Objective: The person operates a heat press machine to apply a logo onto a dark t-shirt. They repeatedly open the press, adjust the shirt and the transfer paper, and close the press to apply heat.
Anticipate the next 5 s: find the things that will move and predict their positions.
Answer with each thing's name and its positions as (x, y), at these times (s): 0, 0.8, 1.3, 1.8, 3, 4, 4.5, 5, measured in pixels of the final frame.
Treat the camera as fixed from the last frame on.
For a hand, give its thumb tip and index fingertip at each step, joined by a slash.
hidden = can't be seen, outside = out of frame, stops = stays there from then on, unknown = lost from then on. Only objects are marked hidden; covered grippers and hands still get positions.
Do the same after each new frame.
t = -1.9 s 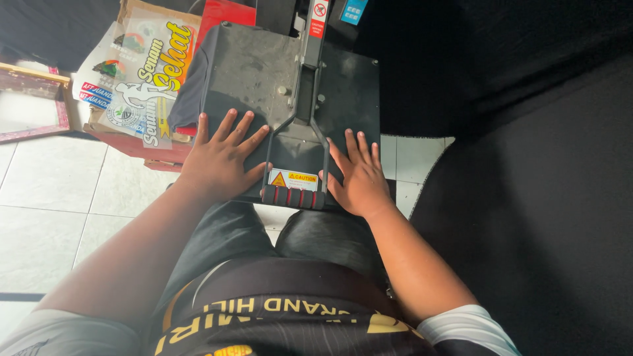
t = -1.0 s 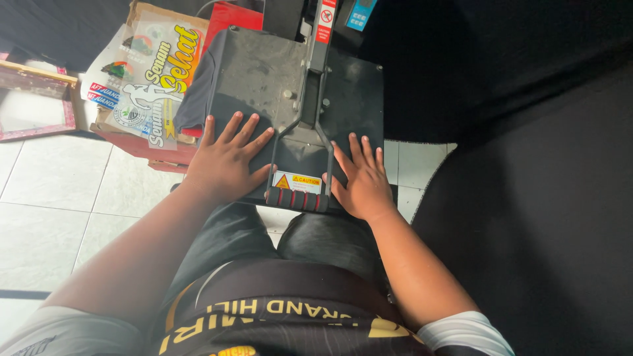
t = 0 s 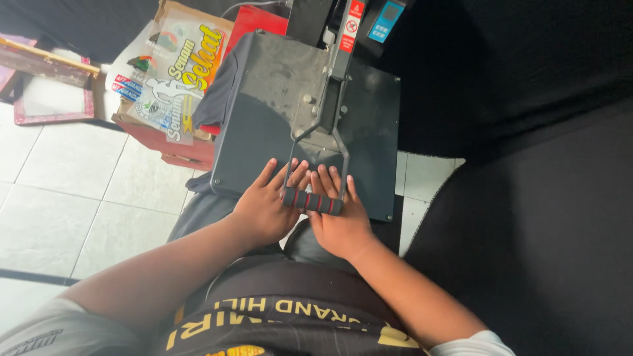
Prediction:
black heat press lid with lever handle: (312, 121) (312, 121) (312, 121) (313, 119) (317, 126) (320, 122) (323, 112) (346, 88)
left hand: (299, 204)/(311, 173) (269, 144)/(245, 109) (270, 148)/(248, 113) (266, 168)/(260, 139) (232, 169)/(248, 165) (231, 178)/(231, 174) (225, 163)/(233, 151) (221, 75)/(229, 86)
right hand: (310, 210)/(314, 175) (295, 218)/(301, 184) (297, 207)/(312, 197) (301, 206)/(317, 197) (398, 209)/(384, 186) (401, 212)/(387, 188) (423, 203)/(402, 181) (485, 150)/(449, 139)

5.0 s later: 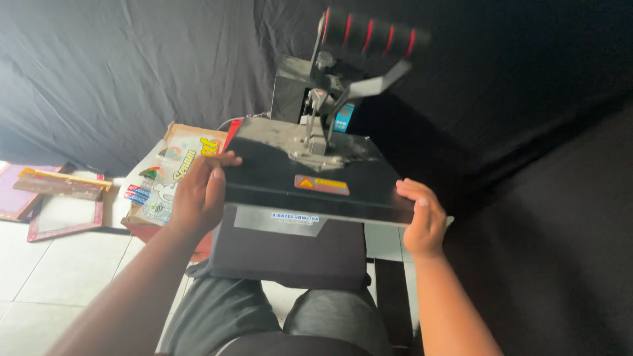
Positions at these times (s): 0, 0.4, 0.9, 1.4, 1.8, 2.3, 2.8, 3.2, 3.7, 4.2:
black heat press lid with lever handle: (315, 166) (318, 149) stops
left hand: (217, 169)/(224, 176) (225, 131)/(229, 140) (209, 178)/(210, 166) (255, 253)/(250, 226) (253, 254)/(248, 227) (250, 253)/(247, 228) (246, 261)/(244, 235) stops
right hand: (425, 195)/(398, 191) (435, 167)/(408, 165) (430, 208)/(437, 192) (325, 250)/(318, 231) (325, 251)/(318, 232) (325, 253)/(316, 234) (327, 258)/(316, 239) stops

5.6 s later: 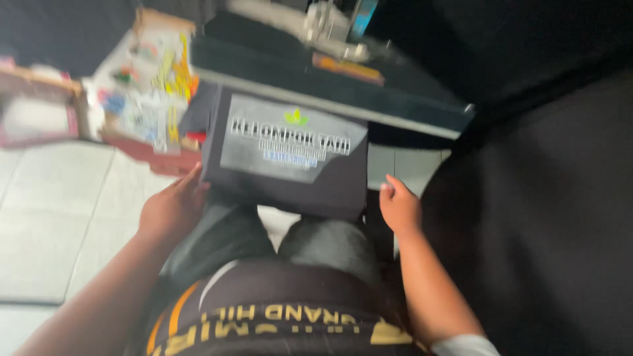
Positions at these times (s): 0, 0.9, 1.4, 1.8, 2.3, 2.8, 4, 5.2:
black heat press lid with lever handle: (331, 59) (323, 70) (301, 123) stops
left hand: (209, 190)/(199, 169) (204, 46)/(194, 77) (200, 166)/(184, 183) (202, 182)/(189, 198) (221, 178)/(214, 143) (264, 166)/(254, 135) (266, 171)/(252, 119) (267, 168)/(258, 135)
right hand: (383, 184)/(389, 176) (447, 113)/(437, 139) (390, 202)/(401, 218) (372, 210)/(383, 223) (361, 197)/(377, 163) (333, 184)/(343, 156) (334, 185)/(355, 146) (333, 182)/(339, 155)

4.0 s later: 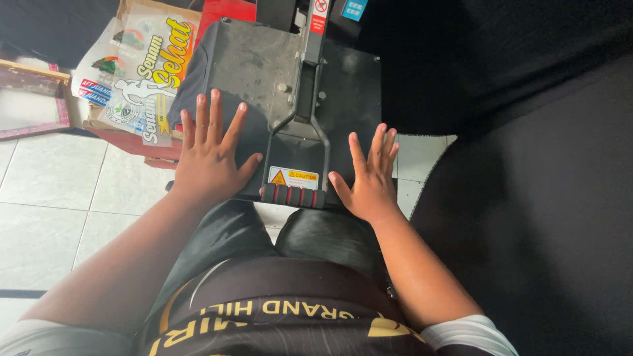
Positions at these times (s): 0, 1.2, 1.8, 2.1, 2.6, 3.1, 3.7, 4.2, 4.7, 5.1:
left hand: (259, 159)/(242, 104) (260, 157)/(249, 122) (240, 137)/(196, 106) (225, 148)/(197, 131) (275, 218)/(268, 181) (248, 214)/(242, 179) (255, 148)/(246, 120) (251, 148)/(224, 115) (255, 159)/(246, 127) (254, 155)/(225, 114)
right hand: (332, 174)/(354, 132) (331, 171)/(337, 142) (349, 156)/(377, 133) (360, 166)/(382, 146) (309, 215)/(319, 180) (334, 219)/(344, 183) (331, 165)/(341, 133) (336, 161)/(355, 136) (332, 169)/(339, 139) (338, 162)/(359, 132)

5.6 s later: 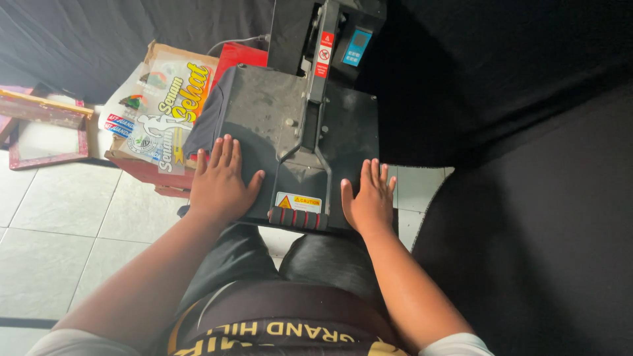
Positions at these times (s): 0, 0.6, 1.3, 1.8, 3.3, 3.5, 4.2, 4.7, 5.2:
left hand: (263, 175)/(237, 145) (265, 177)/(247, 150) (271, 198)/(270, 161) (255, 182)/(252, 151) (263, 186)/(261, 172) (263, 186)/(260, 171) (261, 184)/(258, 169) (276, 199)/(275, 168) (252, 175)/(214, 144)
right hand: (343, 183)/(363, 162) (337, 188)/(350, 166) (331, 203)/(327, 178) (373, 192)/(386, 173) (322, 197)/(327, 171) (331, 190)/(331, 167) (367, 183)/(382, 168) (331, 207)/(338, 176) (333, 206)/(352, 169)

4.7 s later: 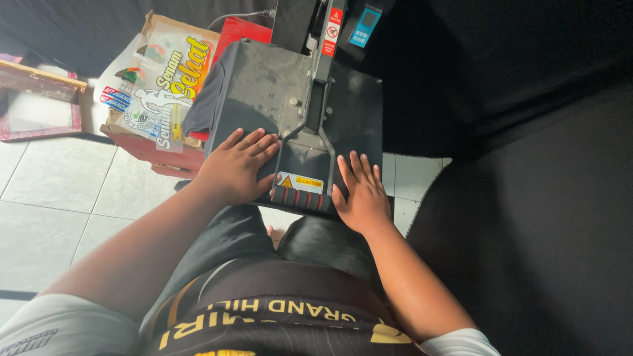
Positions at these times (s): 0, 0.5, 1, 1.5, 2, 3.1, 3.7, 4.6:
left hand: (278, 178)/(278, 147) (255, 153)/(216, 118) (268, 173)/(259, 136) (276, 178)/(267, 140) (278, 178)/(275, 144) (280, 179)/(274, 135) (279, 179)/(272, 139) (271, 170)/(262, 136)
right hand: (333, 188)/(341, 158) (335, 188)/(356, 150) (333, 188)/(345, 156) (333, 189)/(339, 158) (333, 190)/(337, 159) (335, 190)/(349, 154) (334, 191)/(343, 157) (344, 182)/(349, 156)

